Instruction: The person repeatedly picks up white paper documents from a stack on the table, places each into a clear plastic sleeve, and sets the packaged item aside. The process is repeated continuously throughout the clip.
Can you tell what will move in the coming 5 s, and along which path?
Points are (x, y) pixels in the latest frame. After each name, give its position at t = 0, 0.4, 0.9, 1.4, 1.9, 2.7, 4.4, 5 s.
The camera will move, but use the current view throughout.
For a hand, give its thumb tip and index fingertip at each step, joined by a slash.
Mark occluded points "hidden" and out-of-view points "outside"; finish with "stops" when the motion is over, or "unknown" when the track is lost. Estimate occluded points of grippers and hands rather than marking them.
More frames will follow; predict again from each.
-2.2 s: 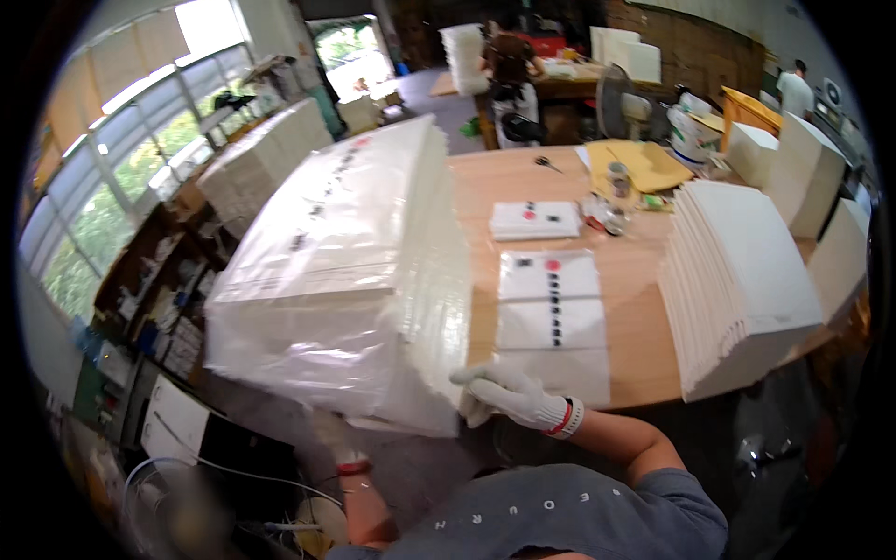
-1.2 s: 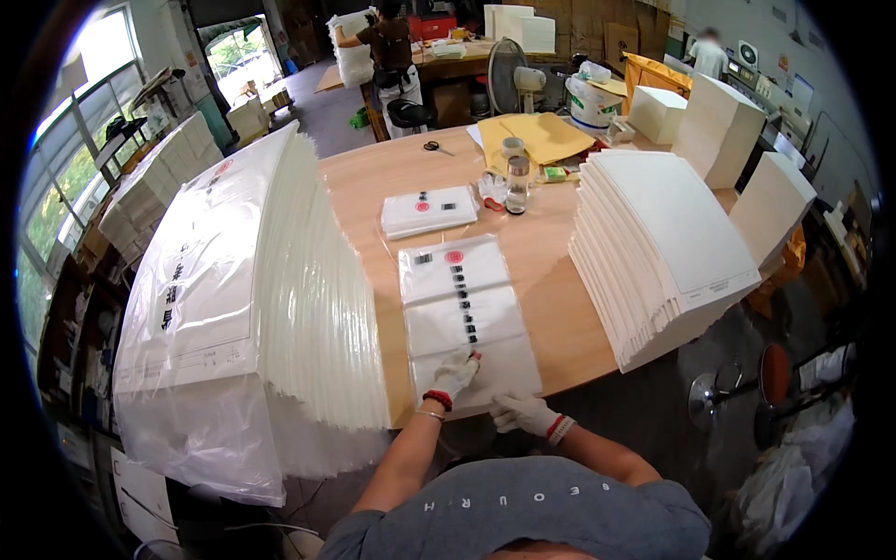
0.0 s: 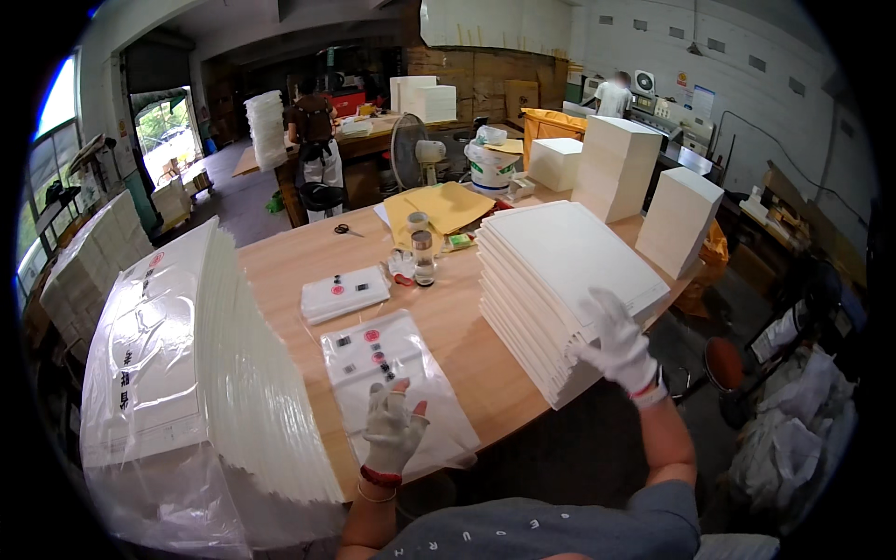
clear printed plastic sleeve: (403, 399) (403, 405) (403, 405) (401, 410) (422, 391) (435, 421) (132, 332) (132, 332)
white paper document: (577, 259) (587, 259) (552, 368) (524, 400) (451, 428) (445, 449) (136, 336) (136, 336)
clear printed plastic sleeve: hidden hidden hidden hidden (351, 388) (351, 388) (351, 388) (388, 400)
left hand: (425, 407)/(410, 384) (525, 426)/(532, 404) (507, 458)/(507, 412) (411, 407)/(395, 379) (470, 431)/(473, 416) (402, 488)/(397, 482) (289, 513)/(283, 510) (418, 426)/(415, 422)
right hand: (579, 345)/(589, 312) (607, 312)/(606, 301) (622, 380)/(602, 382) (542, 464)/(542, 443) (487, 420)/(497, 399) (509, 471)/(504, 458) (358, 486)/(346, 484) (479, 461)/(472, 462)

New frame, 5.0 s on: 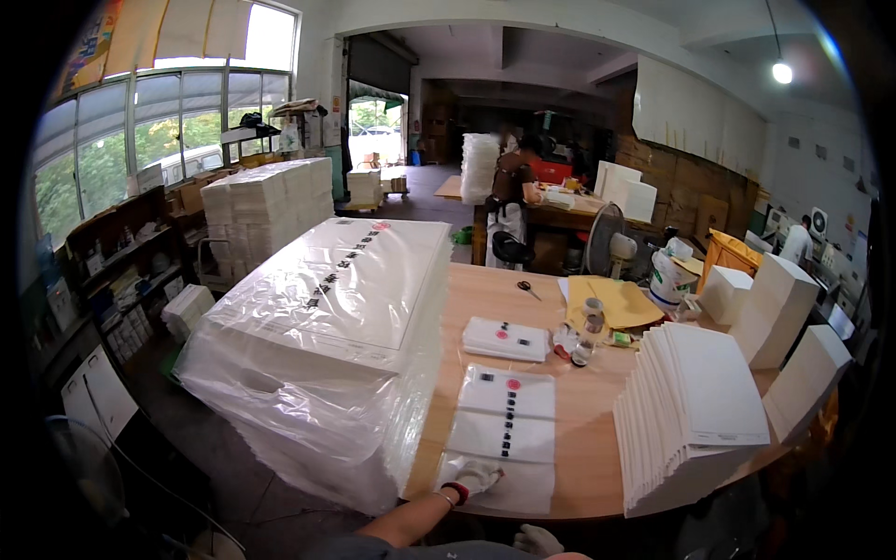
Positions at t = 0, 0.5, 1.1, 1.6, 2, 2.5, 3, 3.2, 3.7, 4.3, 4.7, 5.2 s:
clear printed plastic sleeve: (501, 437) (506, 435) (521, 437) (509, 441) (509, 441) (509, 441) (521, 441) (522, 449) (518, 447) (520, 463) (524, 491) (534, 465)
white paper document: (714, 381) (714, 381) (714, 381) (718, 378) (637, 470) (647, 477) (530, 487) (512, 495) (502, 502) (508, 507) (521, 491) (535, 469)
left hand: (502, 474)/(501, 470) (488, 431)/(490, 435) (524, 442)/(521, 416) (584, 504)/(590, 486) (570, 495)/(579, 487) (543, 502)/(554, 470) (548, 486)/(555, 473) (518, 489)/(527, 476) (462, 479)/(453, 456) (459, 506)/(453, 503) (453, 545)/(449, 543) (515, 528)/(509, 523)
right hand: (534, 526)/(526, 525) (541, 485)/(549, 486) (566, 493)/(561, 485) (710, 414)/(712, 403) (711, 471)/(716, 460) (595, 527)/(619, 508) (543, 492)/(565, 475) (557, 472)/(574, 462) (551, 491)/(574, 473) (555, 527)/(572, 504) outside (542, 524)/(525, 520)

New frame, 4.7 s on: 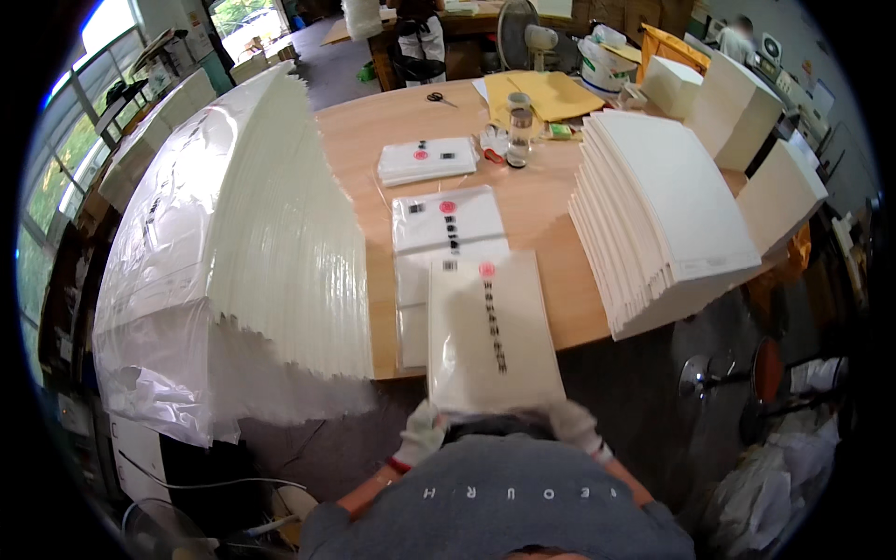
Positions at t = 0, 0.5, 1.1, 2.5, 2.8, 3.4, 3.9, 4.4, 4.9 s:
clear printed plastic sleeve: (493, 336) (486, 314) (157, 204) (158, 187) stops
white paper document: (493, 333) (492, 315) (158, 205) (161, 191) stops
clear printed plastic sleeve: (434, 245) (434, 245) (434, 245) (457, 272) (460, 288) (463, 285) (463, 285) (463, 285) (489, 275)
white paper document: (679, 189) (679, 189) (679, 189) (679, 189) (679, 189) (690, 190) (637, 315) (627, 310) (520, 326)
left hand: (444, 415)/(440, 414) (481, 408)/(471, 405) (102, 366)/(116, 357) (448, 271)/(452, 272) (489, 262)/(484, 243) (521, 317)/(524, 282) (562, 358)/(576, 330) (531, 363)/(527, 315) (531, 333)/(540, 320)
right hand: (552, 415)/(550, 409) (524, 372)/(505, 371) (230, 363)/(215, 337) (519, 313)/(526, 302) (472, 317)/(469, 304) (687, 255)/(692, 236) (703, 332)/(677, 327) (592, 372)/(608, 346) (526, 338)/(543, 325)

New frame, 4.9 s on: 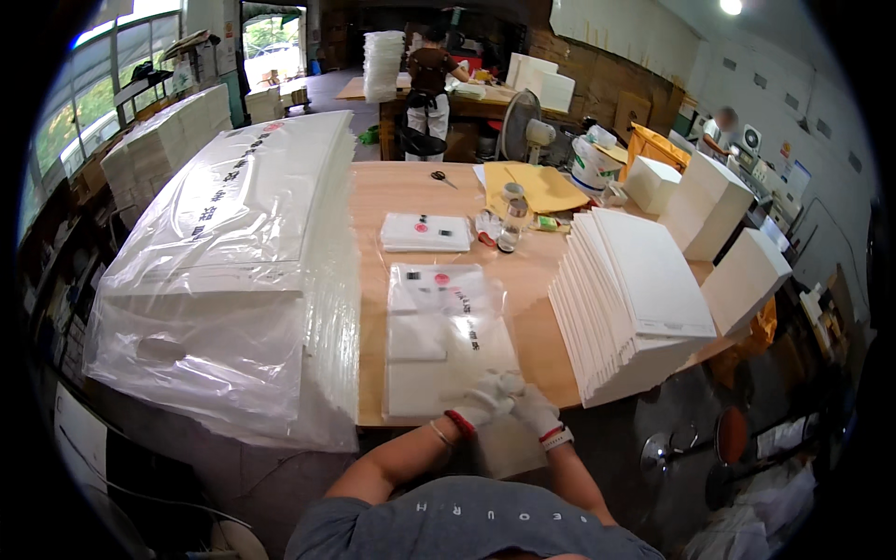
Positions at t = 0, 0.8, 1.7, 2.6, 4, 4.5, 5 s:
clear printed plastic sleeve: (473, 343) (466, 381) (460, 323) (210, 190) stops
white paper document: (497, 392) (468, 403) (463, 330) (212, 195) stops
clear printed plastic sleeve: hidden (418, 324) (418, 324) (418, 324) (450, 330) (451, 340) (451, 340)
white paper document: (654, 273) (654, 273) (654, 273) (654, 273) (654, 273) (654, 272) (590, 371)
left hand: (510, 395)/(518, 384) (413, 446)/(412, 435) (444, 471)/(452, 464) (429, 433)/(426, 427) (474, 335)/(471, 310) (507, 362)/(511, 351) (530, 396)/(544, 381)
right hand: (504, 401)/(518, 391) (520, 445)/(515, 431) (489, 412)/(469, 397) (452, 463)/(447, 457) (474, 395)/(472, 384) (646, 312)/(655, 300) (660, 376)/(660, 370)

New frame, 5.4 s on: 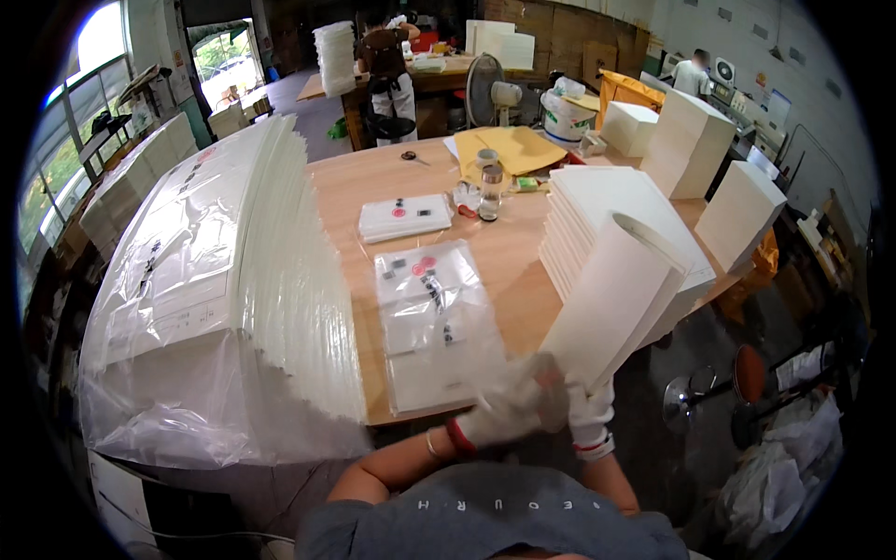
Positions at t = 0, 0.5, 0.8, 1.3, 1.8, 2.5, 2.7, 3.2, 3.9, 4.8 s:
clear printed plastic sleeve: (442, 325) (454, 318) (453, 326) (462, 342) (473, 367) (378, 268) (183, 195) (171, 220) stops
white paper document: (613, 308) (491, 362) (468, 374) (470, 383) (472, 365) (378, 274) (187, 200) (173, 225) stops
clear printed plastic sleeve: hidden hidden hidden (410, 290) (410, 290) (410, 290) (410, 290) (410, 290) (446, 320) (448, 325)
left hand: (542, 415)/(550, 376) (524, 371)/(523, 360) (472, 371)/(475, 359) (419, 398)/(415, 391) (426, 443)/(422, 438) (372, 492)/(381, 466) unknown
right hand: (571, 378)/(592, 353) (508, 379)/(507, 367) (501, 335)/(513, 323) (523, 393)/(518, 376) (542, 426)/(538, 417) (478, 335)/(461, 324) (318, 332)/(294, 338) (451, 430)/(442, 428) (463, 352)/(458, 352) (531, 360)/(528, 351)

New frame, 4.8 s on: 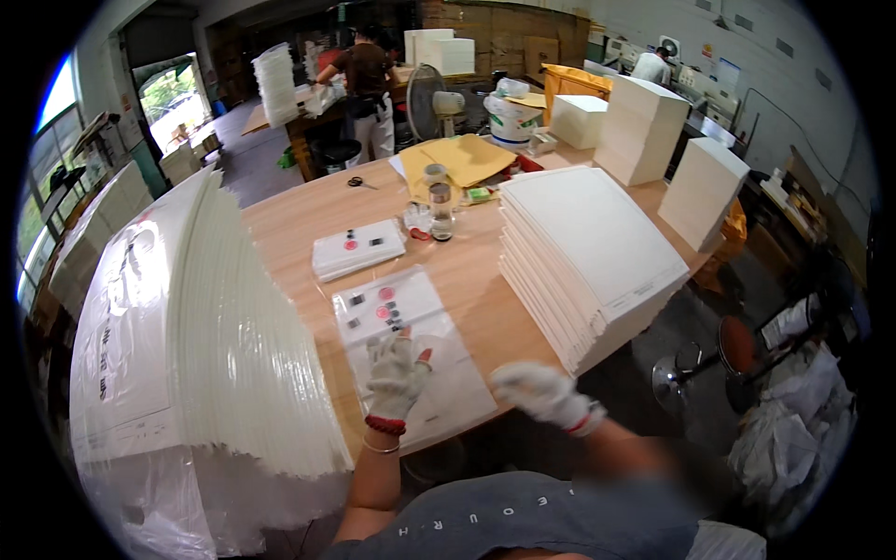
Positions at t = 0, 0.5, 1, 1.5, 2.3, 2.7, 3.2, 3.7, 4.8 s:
clear printed plastic sleeve: (413, 367) (419, 376) (419, 376) (414, 371) (424, 352) (433, 360) (458, 412) (450, 397) (111, 293)
white paper document: (595, 235) (602, 226) (563, 353) (567, 348) (455, 397) (452, 408) (457, 409) (458, 395) (114, 298)
left hand: (425, 352)/(407, 329) (521, 406)/(520, 377) (511, 425)/(520, 396) (421, 351)/(397, 329) (440, 390)/(439, 375) (398, 413)/(388, 404) (439, 492)/(431, 492) (466, 463)/(464, 459) (439, 442)/(432, 440)
right hand: (505, 391)/(501, 382) (628, 284)/(627, 272) (640, 355)/(627, 353) (553, 417)/(560, 394) (478, 350)/(488, 338) (487, 388)/(492, 381) (527, 470)/(525, 464) (495, 458)/(495, 444) (467, 470)/(461, 463)

